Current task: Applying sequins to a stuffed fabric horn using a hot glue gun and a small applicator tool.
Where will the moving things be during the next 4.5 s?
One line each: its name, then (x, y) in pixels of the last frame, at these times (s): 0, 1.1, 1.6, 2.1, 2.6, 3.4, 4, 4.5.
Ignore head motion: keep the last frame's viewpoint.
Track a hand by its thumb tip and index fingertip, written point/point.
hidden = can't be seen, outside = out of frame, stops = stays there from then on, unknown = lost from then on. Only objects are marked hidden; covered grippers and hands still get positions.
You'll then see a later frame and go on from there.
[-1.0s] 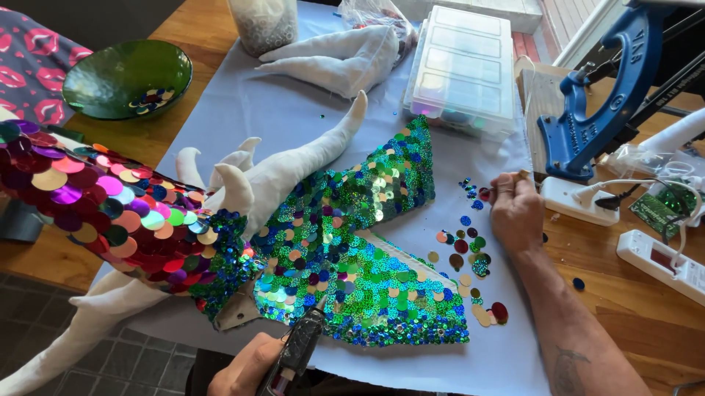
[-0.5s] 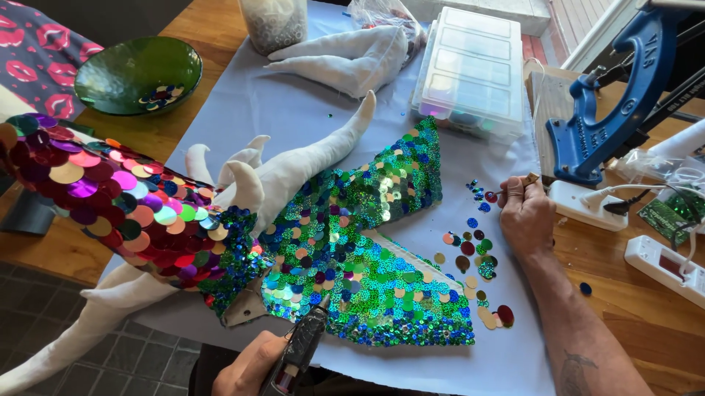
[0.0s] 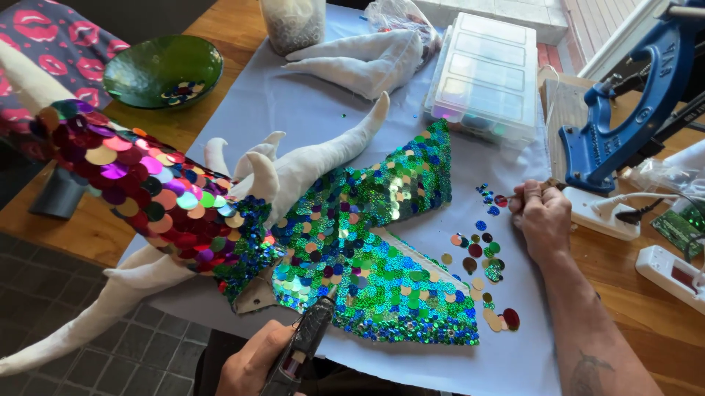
black hot glue gun: (302, 345) (268, 315) (256, 318) (247, 311) (251, 306) (244, 310) stops
small wooden applicator stick: (532, 189) (362, 163) (338, 185) (336, 190) (331, 192) stops
left hand: (313, 370)/(308, 323) (290, 343)/(271, 305) (289, 353)/(257, 311) (269, 342)/(252, 300) (282, 331)/(253, 309) (274, 332)/(249, 310) (271, 332)/(247, 310) (267, 333)/(246, 310)
right hand: (528, 179)/(517, 191) (370, 148)/(349, 167) (345, 171)/(326, 191) (339, 179)/(320, 194) (336, 181)/(316, 196) stops

